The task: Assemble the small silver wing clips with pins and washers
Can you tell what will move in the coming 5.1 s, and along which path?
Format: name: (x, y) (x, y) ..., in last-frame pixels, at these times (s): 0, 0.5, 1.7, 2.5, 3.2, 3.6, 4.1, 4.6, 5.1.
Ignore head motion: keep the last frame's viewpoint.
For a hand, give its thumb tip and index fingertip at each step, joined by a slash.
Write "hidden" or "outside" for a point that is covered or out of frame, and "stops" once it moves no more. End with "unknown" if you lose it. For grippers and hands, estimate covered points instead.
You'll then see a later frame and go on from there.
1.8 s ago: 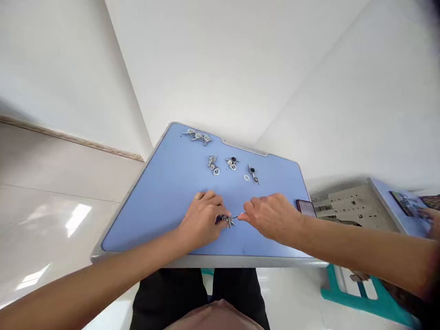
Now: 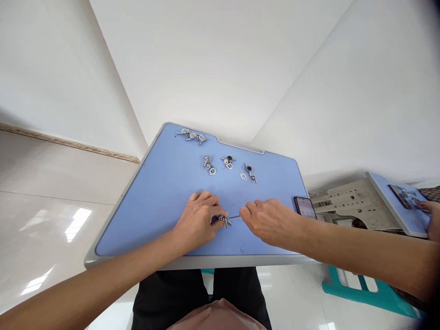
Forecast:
small clear-handled screwdriver: (239, 216) (244, 212) (264, 225) (258, 221) (225, 194) (232, 204) (243, 217) (239, 211) hidden
right hand: (256, 219)/(251, 220) (247, 205)/(254, 211) (271, 226)/(261, 225) (261, 218)/(256, 222) (225, 194)/(218, 195) (227, 199)/(225, 204) (234, 220)/(234, 223) (232, 220)/(232, 221) (238, 200)/(237, 202)

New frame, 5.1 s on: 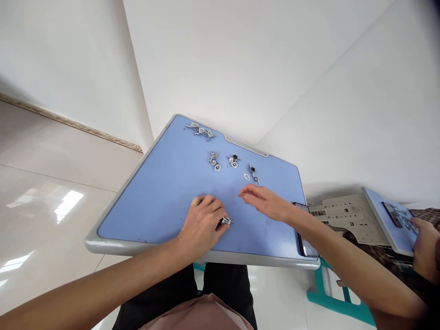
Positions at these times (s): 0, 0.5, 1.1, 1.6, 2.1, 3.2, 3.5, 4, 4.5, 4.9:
small clear-handled screwdriver: hidden hidden hidden (249, 213) (241, 212) (246, 217) (244, 221) hidden hidden hidden
right hand: (240, 199)/(239, 201) (259, 210)/(253, 210) (229, 244)/(225, 241) (239, 217)/(236, 220) (238, 212)/(235, 219) (244, 226)/(229, 217) (242, 227)/(228, 216) (245, 233)/(229, 216) (244, 233)/(229, 216) (256, 226)/(242, 204)

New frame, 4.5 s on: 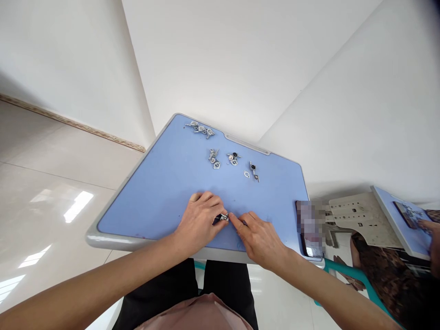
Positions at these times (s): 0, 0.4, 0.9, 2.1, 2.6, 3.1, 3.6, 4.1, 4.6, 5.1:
small clear-handled screwdriver: hidden hidden (249, 214) (243, 212) (239, 211) (239, 214) (237, 210) (238, 216) (235, 212) (240, 211)
right hand: (244, 231)/(228, 214) (256, 224)/(241, 201) (247, 207)/(241, 202) (248, 212)/(246, 210) (258, 215)/(246, 211) (245, 214)/(250, 210) (241, 211)/(247, 206) (236, 216)/(249, 215) (235, 208)/(256, 210) (248, 215)/(243, 211)

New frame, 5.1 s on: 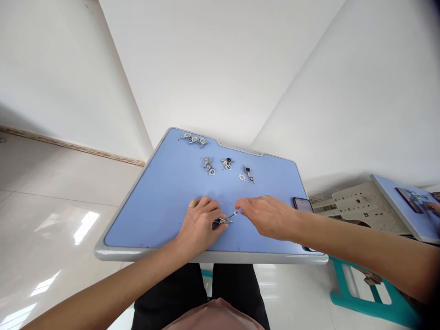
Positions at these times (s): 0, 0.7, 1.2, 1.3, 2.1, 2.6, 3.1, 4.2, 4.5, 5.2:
small clear-handled screwdriver: (236, 212) hidden hidden hidden (300, 178) (293, 179) (282, 185) (254, 207) stops
silver wing clip with washer fitted: (223, 221) (222, 222) (225, 219) (225, 219) (188, 147) hidden hidden (188, 147) stops
silver wing clip with black center: (208, 164) (208, 164) (208, 164) (208, 164) (208, 164) (208, 164) (202, 167) (220, 200) stops
silver diamond-shaped washer: (212, 171) (212, 171) (212, 171) (212, 171) (212, 171) (212, 171) (212, 171) (214, 172) (216, 176) (229, 186)
left hand: (224, 220)/(225, 220) (224, 222)/(224, 221) (226, 223)/(230, 220) (227, 224)/(231, 220) (188, 147)/(186, 144) (197, 155)/(211, 155) (198, 167)/(206, 166) (209, 172)/(212, 173) (211, 176)/(214, 177) (226, 185)/(230, 185)
right hand: (244, 215)/(239, 211) (231, 217)/(236, 211) (234, 203)/(245, 218) (239, 201)/(251, 218) (287, 175)/(280, 190) (281, 177)/(276, 191) (270, 179)/(266, 192) (216, 175)/(217, 171) (229, 179)/(226, 181) (234, 184)/(234, 192)

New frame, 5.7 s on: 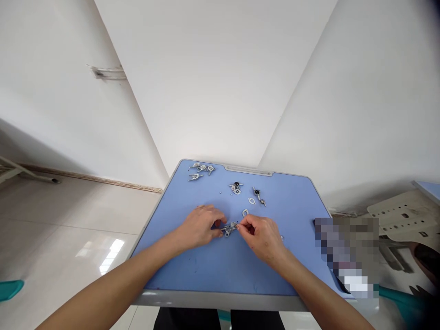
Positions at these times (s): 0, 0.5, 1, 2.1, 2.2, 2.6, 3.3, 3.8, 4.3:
left hand: (220, 232)/(223, 228) (224, 226)/(226, 229) (225, 226)/(227, 231) (223, 227)/(227, 231) (224, 227)/(227, 232) (224, 227)/(227, 233) (221, 233)/(223, 240) (227, 235)/(231, 238) (221, 240)/(219, 242)
right hand: (241, 224)/(241, 234) (245, 222)/(246, 231) (244, 225)/(243, 232) (239, 222)/(239, 227) (238, 221)/(238, 226) (234, 225)/(237, 226) (262, 233)/(256, 230) (258, 243)/(251, 240) (237, 240)/(236, 242)

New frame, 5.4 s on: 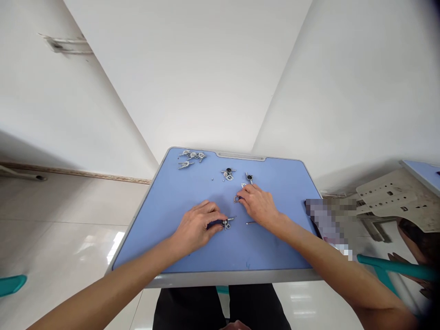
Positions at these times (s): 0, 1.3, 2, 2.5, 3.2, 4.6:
silver diamond-shaped washer: (237, 198) (233, 220) (231, 223) (230, 233) (227, 225) (226, 219)
left hand: (220, 224)/(226, 221) (225, 226)/(228, 221) (225, 224)/(226, 223) (222, 229)/(227, 235) (213, 221)/(225, 221) (227, 221)/(227, 219)
right hand: (242, 200)/(239, 198) (234, 218)/(235, 220) (234, 222)/(231, 219) (231, 233)/(232, 235) (234, 227)/(230, 231) (235, 222)/(232, 219)

